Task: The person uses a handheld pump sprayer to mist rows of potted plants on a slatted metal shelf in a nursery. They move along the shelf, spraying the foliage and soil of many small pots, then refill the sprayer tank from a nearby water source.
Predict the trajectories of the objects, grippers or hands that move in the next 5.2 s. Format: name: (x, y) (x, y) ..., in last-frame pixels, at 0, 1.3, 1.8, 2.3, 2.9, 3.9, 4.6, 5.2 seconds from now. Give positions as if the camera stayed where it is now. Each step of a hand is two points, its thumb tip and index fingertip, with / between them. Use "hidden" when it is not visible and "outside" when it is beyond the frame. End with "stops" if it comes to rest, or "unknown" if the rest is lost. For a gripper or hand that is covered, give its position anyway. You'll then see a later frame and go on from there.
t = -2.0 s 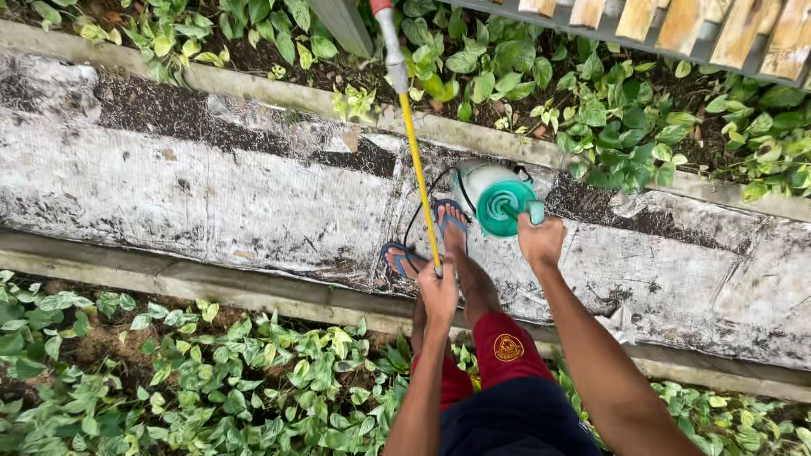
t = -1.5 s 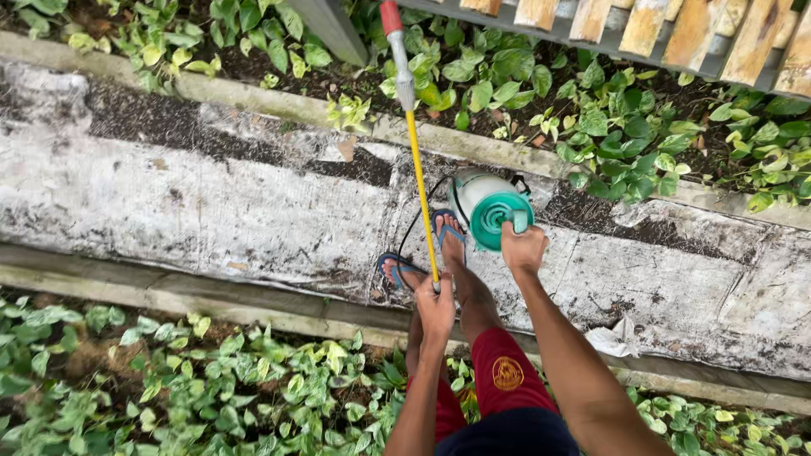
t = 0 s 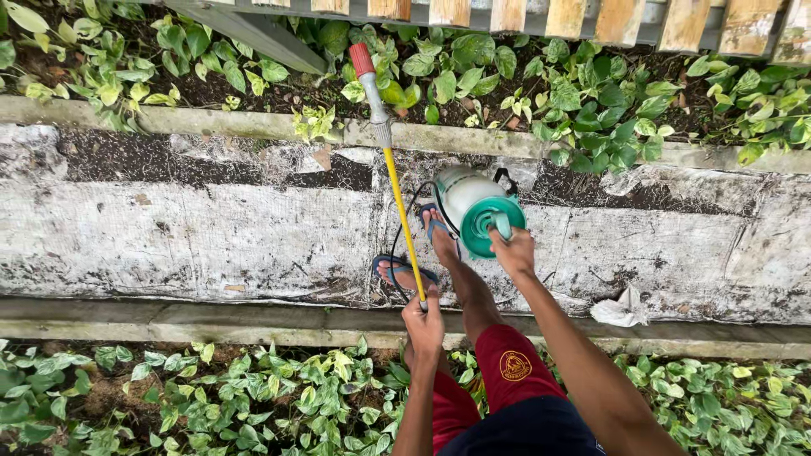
white pump sprayer tank with green top: (482, 215) (536, 245) (538, 255) (538, 254) (529, 245) (513, 242) (512, 239) (507, 236)
yellow spray wand with red nozzle: (395, 187) (439, 184) (463, 172) (486, 180) (481, 195) (496, 206) (460, 193) (493, 166)
left hand: (432, 284)/(436, 303) (440, 299)/(436, 321) (453, 295)/(452, 302) (465, 297)/(460, 311) (457, 302)/(449, 318) (462, 297)/(455, 302) (466, 277)/(460, 294) (492, 230)/(467, 235)
right hand: (487, 222)/(487, 232) (537, 257)/(534, 264) (535, 295)/(536, 299) (528, 277)/(532, 283) (516, 265)/(520, 276) (502, 245)/(510, 257) (498, 246)/(502, 257) (496, 254)/(501, 266)

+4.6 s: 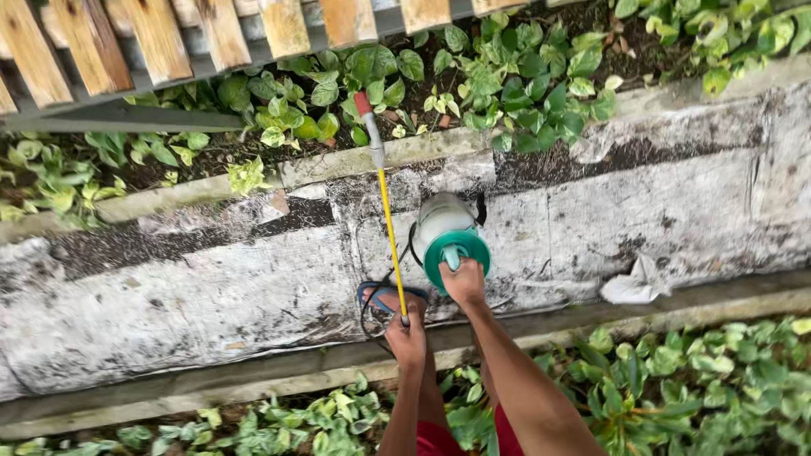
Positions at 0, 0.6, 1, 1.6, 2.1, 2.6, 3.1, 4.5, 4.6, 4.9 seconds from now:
yellow spray wand with red nozzle: (387, 209) (418, 172) (418, 177) (460, 205) (462, 198) (463, 195) (461, 199) (458, 201) (455, 207) (452, 207)
left hand: (412, 294)/(413, 312) (433, 237)/(413, 248) (434, 232)/(416, 244) (442, 242)/(429, 242) (443, 243)/(431, 243) (442, 245)/(431, 241) (441, 245)/(429, 245) stops
right hand: (437, 254)/(447, 264) (444, 261)/(451, 273) (481, 330)/(488, 343) (469, 303)/(477, 306) (459, 290)/(464, 299) (450, 279)/(457, 287) (450, 276)/(453, 283) (447, 261)/(451, 268) (449, 261)/(452, 266) (471, 323)/(479, 330)

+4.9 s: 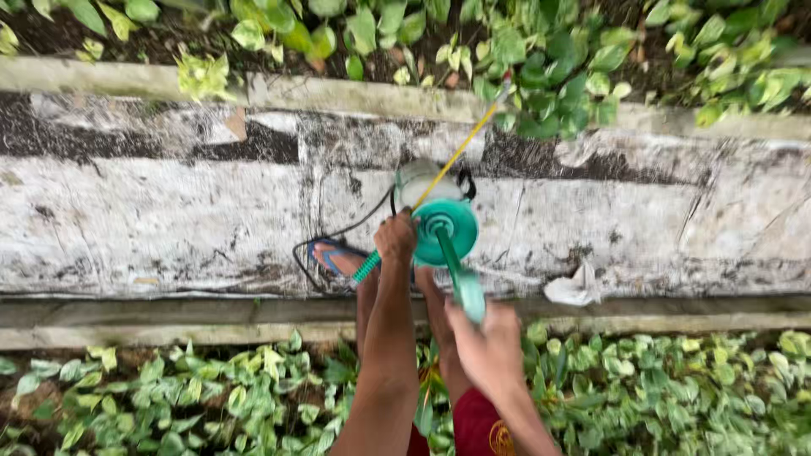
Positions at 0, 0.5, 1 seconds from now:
right hand: (453, 296)/(458, 304) (444, 292)/(451, 299) (435, 273)/(436, 277)

